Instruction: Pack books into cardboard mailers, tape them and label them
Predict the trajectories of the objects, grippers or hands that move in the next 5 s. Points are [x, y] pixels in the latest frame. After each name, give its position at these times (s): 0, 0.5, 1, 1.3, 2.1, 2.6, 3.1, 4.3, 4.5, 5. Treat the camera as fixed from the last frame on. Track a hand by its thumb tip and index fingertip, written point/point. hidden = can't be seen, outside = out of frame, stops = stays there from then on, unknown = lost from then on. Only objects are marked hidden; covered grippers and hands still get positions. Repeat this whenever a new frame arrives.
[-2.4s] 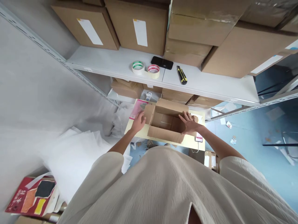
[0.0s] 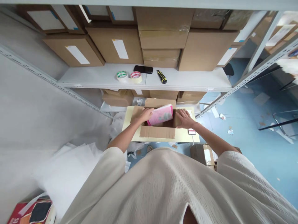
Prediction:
pink book: [160, 115] [158, 121] [158, 121] [158, 121] hidden hidden hidden hidden hidden hidden
orange and blue tape dispenser: hidden hidden [175, 112] [175, 112] [175, 112] [175, 112] [180, 112] [168, 104] [157, 108] [158, 111]
left hand: [153, 113]/[155, 113] [135, 113]/[133, 108] [147, 121]/[145, 114] [149, 140]/[154, 124] [151, 119]/[151, 109] [151, 121]/[154, 113] [152, 127]/[151, 117] [153, 126]/[151, 116] [153, 126]/[152, 116] [150, 118]/[153, 113]
right hand: [176, 127]/[175, 111] [184, 114]/[186, 106] [170, 118]/[173, 109] [171, 116]/[171, 111] [174, 106]/[176, 105] [176, 107]/[174, 108] [180, 116]/[181, 116] [178, 109]/[180, 108] [167, 116]/[172, 109] [165, 118]/[172, 112]

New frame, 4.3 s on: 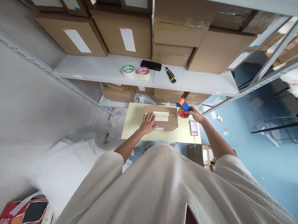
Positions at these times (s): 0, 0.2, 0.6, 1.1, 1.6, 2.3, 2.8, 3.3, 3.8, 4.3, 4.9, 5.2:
orange and blue tape dispenser: [183, 107] [172, 110] [173, 113] [175, 113] [174, 112] [164, 113] [160, 112] [161, 112] [161, 112] [162, 112] stops
left hand: [157, 126]/[156, 115] [157, 126]/[156, 115] [156, 118]/[158, 113] [169, 111]/[170, 105] [168, 109]/[165, 104] [156, 111]/[152, 107] [138, 112]/[131, 110] [135, 114]/[130, 111] [143, 116]/[138, 113] [144, 115]/[143, 114] [157, 123]/[153, 109] [157, 122]/[151, 108]
right hand: [185, 111]/[186, 110] [173, 117]/[179, 110] [172, 119]/[178, 113] [171, 119]/[177, 114] [171, 118]/[176, 112] [167, 117]/[170, 112] [166, 118]/[169, 112] [169, 117]/[170, 112] [168, 117]/[171, 112] [168, 117]/[171, 112] [169, 118]/[169, 112] [170, 118]/[172, 112]

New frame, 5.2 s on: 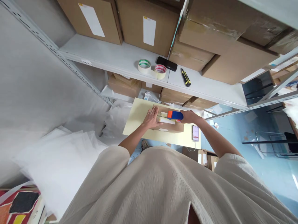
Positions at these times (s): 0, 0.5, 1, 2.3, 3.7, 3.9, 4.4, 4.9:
brown cardboard mailer box: [167, 119] [167, 119] [166, 119] [166, 119] [163, 123] [164, 116] [161, 116] [160, 116]
orange and blue tape dispenser: [175, 115] [201, 122] [197, 123] [191, 119] [191, 124] [191, 124] [190, 123] [190, 123]
left hand: [163, 123]/[159, 107] [161, 122]/[158, 107] [159, 122]/[157, 108] [159, 123]/[156, 109] [152, 120]/[150, 111] [157, 127]/[159, 119] [153, 126]/[155, 118] [157, 125]/[155, 117]
right hand: [178, 121]/[180, 116] [206, 128]/[206, 124] [202, 128]/[200, 124] [192, 120]/[192, 120] [177, 122]/[182, 115] [177, 123]/[181, 117] unknown

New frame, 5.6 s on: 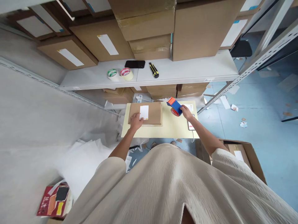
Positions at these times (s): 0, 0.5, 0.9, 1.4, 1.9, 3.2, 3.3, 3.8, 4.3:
brown cardboard mailer box: [146, 114] [144, 114] [144, 114] [144, 114] [145, 114] [145, 112] [145, 113] [148, 116] [152, 115]
orange and blue tape dispenser: [175, 106] [157, 114] [158, 116] [177, 131] [171, 133] [167, 135] [169, 134] [169, 127] hidden
left hand: [143, 118]/[142, 113] [151, 108]/[151, 107] [152, 111]/[152, 105] [160, 111]/[160, 105] [167, 111]/[167, 108] [158, 126]/[164, 120] [158, 125]/[163, 119] [167, 116]/[168, 107] [166, 103]/[165, 98]
right hand: [179, 107]/[179, 109] [156, 121]/[164, 116] [158, 122]/[165, 118] [175, 137]/[181, 136] [168, 138]/[171, 138] [164, 140]/[167, 139] [165, 139]/[168, 138] [166, 131]/[167, 132] unknown

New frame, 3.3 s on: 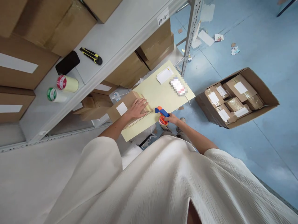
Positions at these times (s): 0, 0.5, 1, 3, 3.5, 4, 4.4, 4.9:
brown cardboard mailer box: [128, 110] [133, 110] [137, 106] [135, 105] [138, 104] [139, 104] [139, 101] [131, 102]
orange and blue tape dispenser: [162, 114] [158, 108] hidden [170, 106] [168, 107] [168, 111] [169, 105] hidden
left hand: [147, 113]/[149, 103] [149, 99]/[145, 88] [140, 85]/[135, 81] [153, 111]/[153, 98] [149, 85]/[140, 81] [152, 107]/[149, 94] [154, 117]/[155, 104] [148, 92]/[139, 85]
right hand: [163, 120]/[165, 118] [158, 113]/[161, 112] unknown

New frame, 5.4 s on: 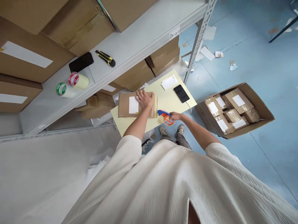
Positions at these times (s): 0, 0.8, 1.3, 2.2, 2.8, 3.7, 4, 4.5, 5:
brown cardboard mailer box: [137, 105] [135, 106] [134, 110] [142, 113] [142, 113] [135, 107] [134, 107] [133, 105] [133, 103]
orange and blue tape dispenser: hidden [170, 106] [158, 76] [131, 36] [132, 35] stops
left hand: [153, 93]/[144, 88] [147, 97]/[143, 90] [142, 111]/[136, 102] [149, 113]/[142, 107] [126, 109]/[121, 108] [126, 117]/[121, 111] [138, 110]/[136, 104] [150, 102]/[150, 96] [163, 98]/[166, 95]

